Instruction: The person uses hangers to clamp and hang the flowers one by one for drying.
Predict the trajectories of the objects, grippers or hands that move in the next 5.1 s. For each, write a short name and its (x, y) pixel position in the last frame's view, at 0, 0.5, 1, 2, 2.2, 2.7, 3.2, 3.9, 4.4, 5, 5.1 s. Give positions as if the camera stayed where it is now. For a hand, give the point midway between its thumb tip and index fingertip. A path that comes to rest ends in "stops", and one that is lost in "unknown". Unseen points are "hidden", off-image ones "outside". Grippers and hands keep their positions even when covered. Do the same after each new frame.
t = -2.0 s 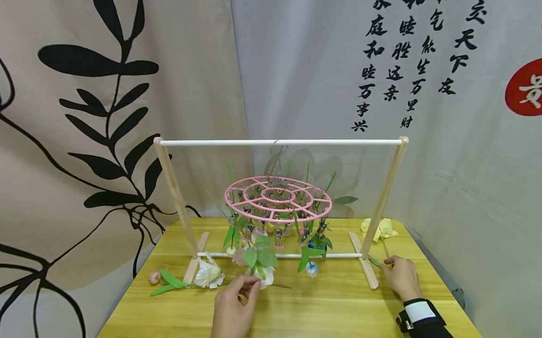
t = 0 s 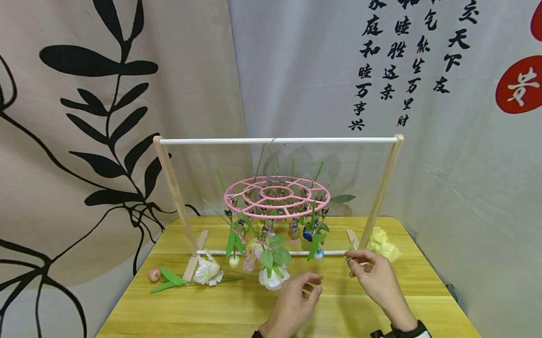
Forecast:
yellow flower: (383, 246) (339, 297) (333, 298) (318, 300) (314, 300) (310, 297) (308, 293) (308, 292) (309, 289) (310, 282) (310, 282)
left hand: (320, 283) (327, 276) (325, 275) (308, 276) (303, 275) (297, 271) (294, 267) (296, 265) (297, 264) (297, 255) (297, 255)
right hand: (344, 257) (330, 253) (313, 253) (293, 228) (289, 228) (283, 229) (282, 230) (286, 232) stops

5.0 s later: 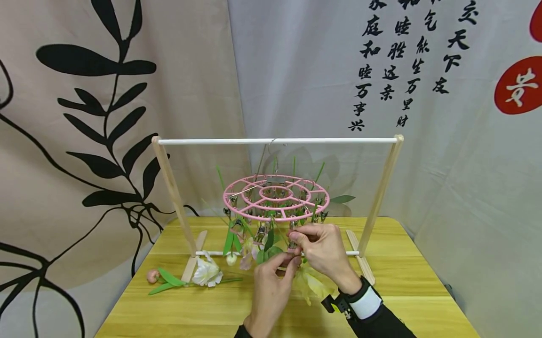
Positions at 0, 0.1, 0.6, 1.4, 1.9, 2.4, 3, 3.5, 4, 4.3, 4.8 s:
yellow flower: (310, 284) (310, 284) (312, 285) (303, 280) (284, 278) (261, 279) (240, 258) stops
left hand: (297, 256) (297, 256) (295, 255) (285, 256) (267, 256) (248, 252) (216, 254) (207, 279) (216, 269) (220, 270) (217, 276)
right hand: (285, 236) (285, 235) (282, 234) (290, 242) (301, 256) (308, 270) (298, 289) (290, 300) (291, 304) (288, 306) (286, 301)

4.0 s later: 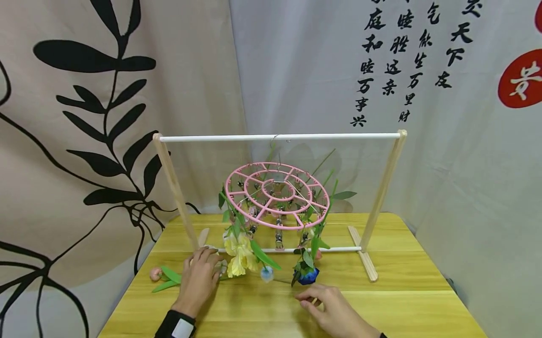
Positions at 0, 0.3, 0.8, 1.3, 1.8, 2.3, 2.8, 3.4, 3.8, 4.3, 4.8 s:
white ruffled flower: (220, 266) (213, 260) (213, 260) (218, 296) (231, 320) (253, 325) (285, 321) (299, 304) (302, 303) (306, 295) (305, 286)
left hand: (219, 266) (223, 268) (221, 273) (231, 293) (241, 301) (257, 303) (278, 300) (292, 292) (294, 290) (296, 284) (293, 273)
right hand: (294, 300) (292, 302) (290, 297) (291, 300) (301, 290) (314, 280) (318, 260) (312, 237) (307, 235) (292, 237) (287, 240)

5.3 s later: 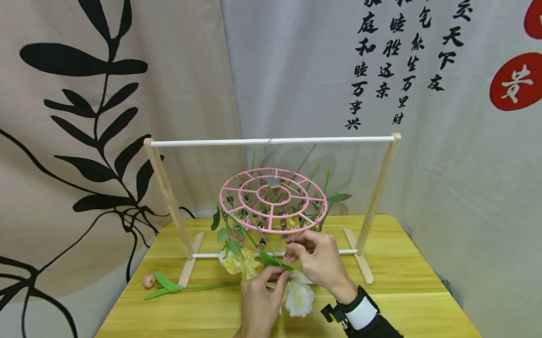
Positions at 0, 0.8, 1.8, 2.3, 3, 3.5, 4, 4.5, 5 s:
white ruffled flower: (298, 294) (300, 295) (291, 300) (278, 299) (249, 289) (240, 279) (250, 269) stops
pink tulip with green leaves: (163, 285) (163, 285) (163, 285) (163, 285) (163, 285) (163, 285) (163, 285) (162, 285) (148, 298)
left hand: (286, 272) (288, 269) (276, 269) (261, 267) (234, 256) (223, 249) (191, 264) (202, 288) (194, 289)
right hand: (283, 244) (279, 246) (279, 253) (291, 267) (303, 276) (306, 283) (299, 291) (288, 295) (282, 294)

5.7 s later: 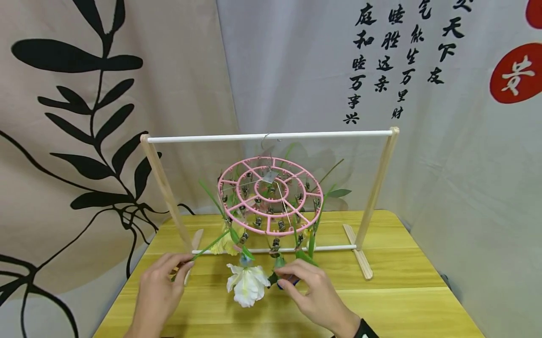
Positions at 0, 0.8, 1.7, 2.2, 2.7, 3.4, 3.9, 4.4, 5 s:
pink tulip with green leaves: (172, 296) (220, 299) (257, 304) (258, 307) (245, 307) (230, 313) (245, 310) (246, 311) (254, 307)
left hand: (192, 261) (232, 261) (254, 262) (253, 264) (243, 264) (223, 265) (234, 264) (233, 266) (240, 269)
right hand: (273, 277) (250, 280) (285, 229) (279, 232) (258, 239) (327, 217) (321, 213) (313, 219) (296, 234)

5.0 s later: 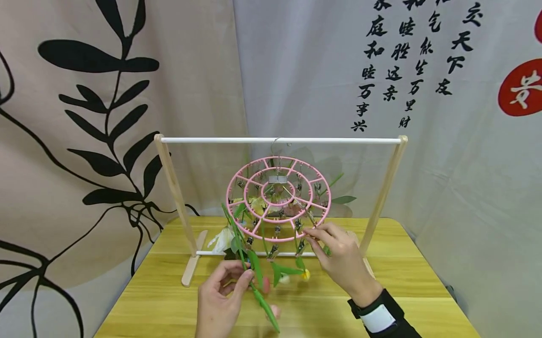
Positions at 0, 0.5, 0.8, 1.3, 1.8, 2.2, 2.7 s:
pink tulip with green leaves: (265, 305) (274, 305) (279, 306) (291, 301) (293, 284) (293, 275) (297, 270)
left hand: (248, 269) (257, 271) (261, 275) (274, 271) (275, 256) (275, 251) (282, 248)
right hand: (303, 237) (305, 244) (319, 235) (295, 236) (284, 242) (286, 245) (288, 247)

